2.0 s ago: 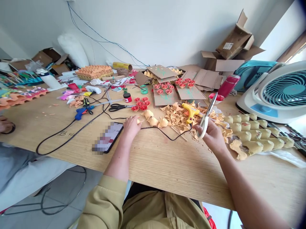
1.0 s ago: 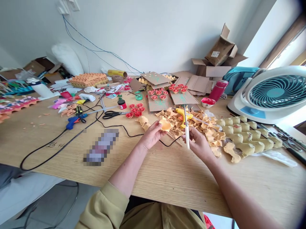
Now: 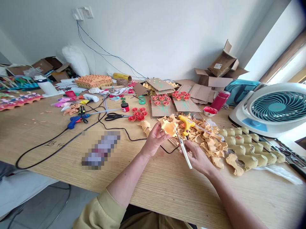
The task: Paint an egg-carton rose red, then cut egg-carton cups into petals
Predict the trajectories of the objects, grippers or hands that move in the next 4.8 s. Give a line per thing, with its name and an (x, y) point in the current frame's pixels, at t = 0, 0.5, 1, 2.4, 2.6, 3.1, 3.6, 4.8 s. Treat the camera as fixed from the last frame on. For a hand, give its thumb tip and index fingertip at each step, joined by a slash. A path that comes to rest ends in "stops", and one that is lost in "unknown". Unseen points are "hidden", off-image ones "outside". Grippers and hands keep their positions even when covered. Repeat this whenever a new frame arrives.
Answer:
orange egg-carton cup: (169, 127) (175, 134) (176, 135) (176, 135) (177, 136) (172, 132) (170, 130) (171, 135)
left hand: (171, 135)/(167, 125) (178, 144)/(170, 133) (179, 145)/(172, 134) (178, 144)/(171, 135) (177, 143)/(171, 134) (168, 134)/(169, 129) (167, 131)/(166, 128) (167, 133)/(168, 131)

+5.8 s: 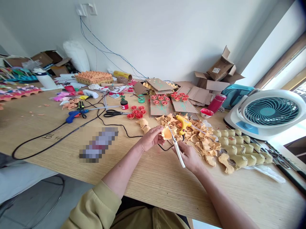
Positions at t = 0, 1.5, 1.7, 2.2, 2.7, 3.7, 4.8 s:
orange egg-carton cup: (167, 134) (168, 129) (164, 126) (167, 129) (167, 130) (168, 132) (167, 128)
left hand: (163, 128)/(165, 131) (168, 133)/(167, 127) (162, 128)/(162, 125) (164, 129)/(164, 129) (165, 129)/(165, 131) (166, 131)/(166, 130) (167, 132)/(165, 126)

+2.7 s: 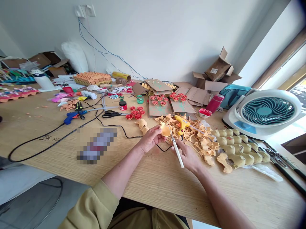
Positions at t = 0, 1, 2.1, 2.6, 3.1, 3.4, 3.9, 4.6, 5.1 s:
left hand: (163, 130)/(163, 131) (164, 132)/(164, 131) (165, 133)/(163, 126) (171, 140)/(167, 132) (168, 135)/(166, 130) (162, 129)/(164, 128) (161, 129)/(162, 128) (167, 136)/(169, 134) (165, 134)/(167, 134)

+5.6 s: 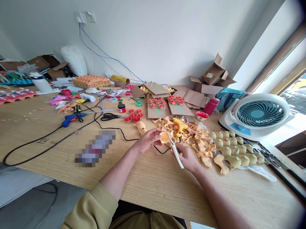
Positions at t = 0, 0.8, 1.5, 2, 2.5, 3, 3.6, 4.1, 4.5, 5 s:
orange egg-carton cup: (164, 137) (165, 138) (133, 120) (132, 128) stops
orange egg-carton cup: hidden hidden (154, 135) (154, 135) (154, 135) (154, 135) (155, 132) (161, 131) (160, 128) (159, 131)
left hand: (162, 137)/(163, 135) (162, 137)/(163, 136) (136, 121)/(132, 118) (134, 130)/(132, 127) (131, 129)/(130, 124) (150, 136)/(153, 129) (155, 135)/(157, 129) (157, 128)/(160, 126) (156, 128)/(157, 123) (161, 133)/(162, 129)

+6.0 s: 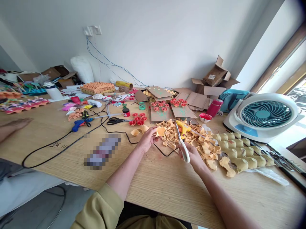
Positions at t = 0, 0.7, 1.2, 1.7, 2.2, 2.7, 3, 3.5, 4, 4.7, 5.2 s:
white-handled scissors: (182, 143) (177, 149) (178, 150) (177, 151) (178, 150) (177, 150) (178, 149) (178, 147) (178, 149) stops
orange egg-carton cup: (160, 132) (168, 137) (169, 138) (166, 138) (169, 138) (168, 138) (169, 137) (167, 134) (165, 133) (167, 138) (167, 137)
left hand: (158, 129)/(158, 128) (165, 136)/(166, 133) (166, 137)/(168, 135) (163, 134)/(165, 134) (166, 139)/(168, 134) (166, 137)/(168, 134) (168, 142)/(169, 134) (166, 138)/(165, 133) (162, 134)/(161, 135) (165, 138)/(166, 137) (164, 137)/(165, 137)
right hand: (178, 144)/(177, 152) (176, 151)/(177, 154) (176, 151)/(181, 154) (175, 152)/(181, 156) (175, 150)/(180, 154) (175, 149)/(181, 155) (174, 148)/(180, 154) (174, 148)/(180, 154) (174, 150)/(179, 154) stops

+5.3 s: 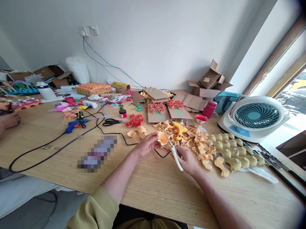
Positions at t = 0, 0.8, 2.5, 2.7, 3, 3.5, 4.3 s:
left hand: (160, 137)/(161, 138) (167, 145)/(164, 137) (161, 138)/(163, 137) (162, 139)/(164, 138) (161, 138)/(163, 138) (161, 137)/(163, 137) (164, 143)/(162, 136)

